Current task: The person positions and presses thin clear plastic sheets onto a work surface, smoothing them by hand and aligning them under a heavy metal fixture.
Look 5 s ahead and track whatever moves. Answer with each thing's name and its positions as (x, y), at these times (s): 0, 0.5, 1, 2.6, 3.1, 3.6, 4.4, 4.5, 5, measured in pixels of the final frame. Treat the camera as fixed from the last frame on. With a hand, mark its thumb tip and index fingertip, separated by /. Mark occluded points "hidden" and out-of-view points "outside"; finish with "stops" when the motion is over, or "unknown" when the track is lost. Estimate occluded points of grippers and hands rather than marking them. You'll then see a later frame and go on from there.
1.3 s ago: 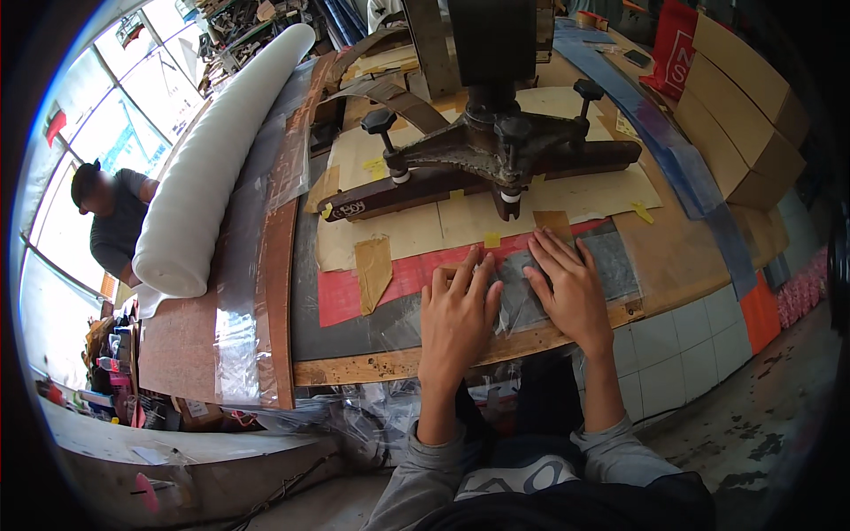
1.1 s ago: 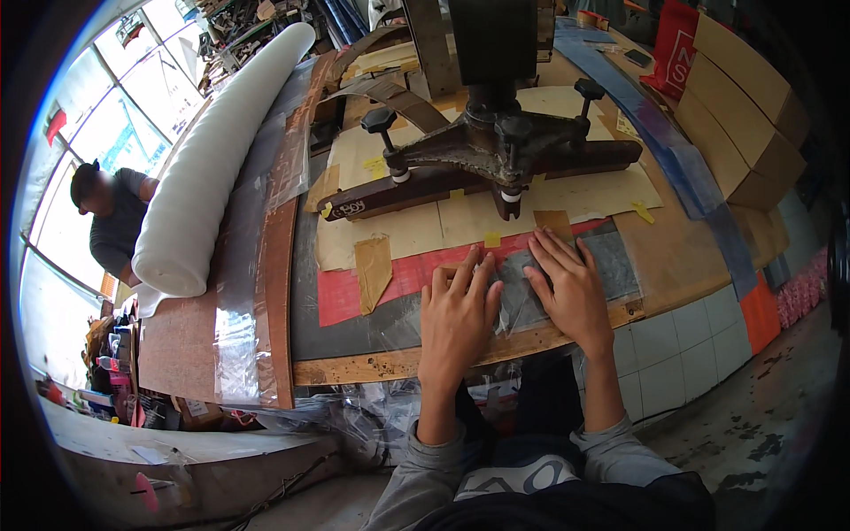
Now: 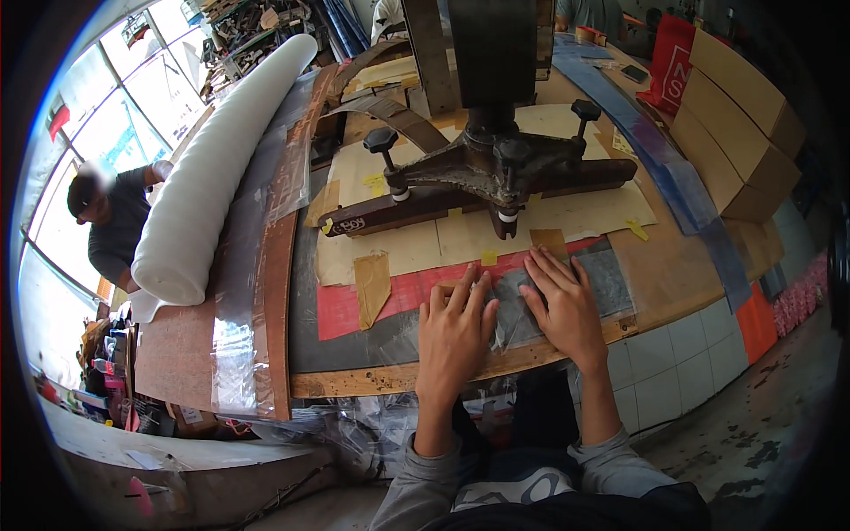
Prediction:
thin clear plastic sheet: (513, 319) (512, 319) (512, 318) (512, 318) (511, 318) (512, 317) (527, 325) (538, 320) (562, 318)
left hand: (490, 304)/(483, 277) (494, 304)/(484, 276) (495, 305)/(485, 276) (492, 304)/(484, 276) (492, 305)/(483, 277) (506, 308)/(491, 275) (505, 359)/(499, 311) (505, 369)/(503, 320) (502, 386)/(510, 339)

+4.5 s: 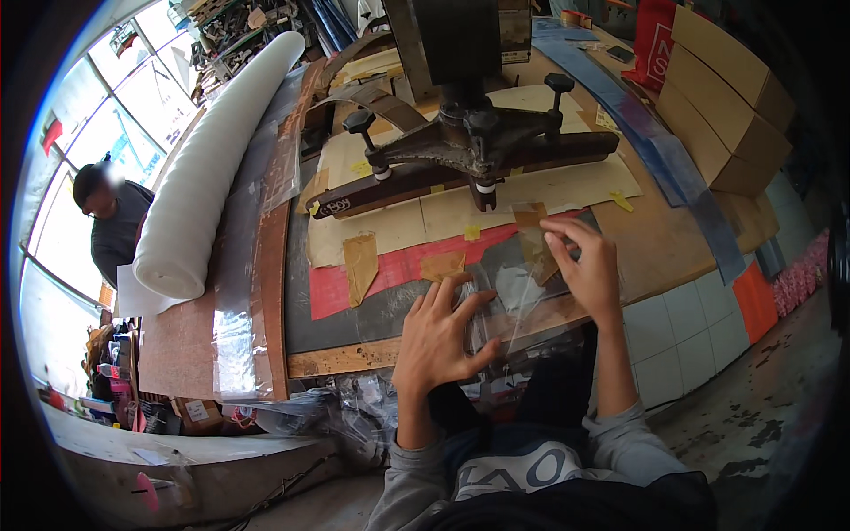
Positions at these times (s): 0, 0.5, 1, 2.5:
thin clear plastic sheet: (523, 292) (549, 291) (553, 281) (472, 285)
left hand: (493, 342)/(489, 293) (491, 359)/(497, 311) (492, 359)/(498, 309) (344, 199)/(382, 173)
right hand: (552, 235)/(548, 219) (548, 220)/(542, 215) (565, 191)/(551, 211) (491, 289)/(484, 239)

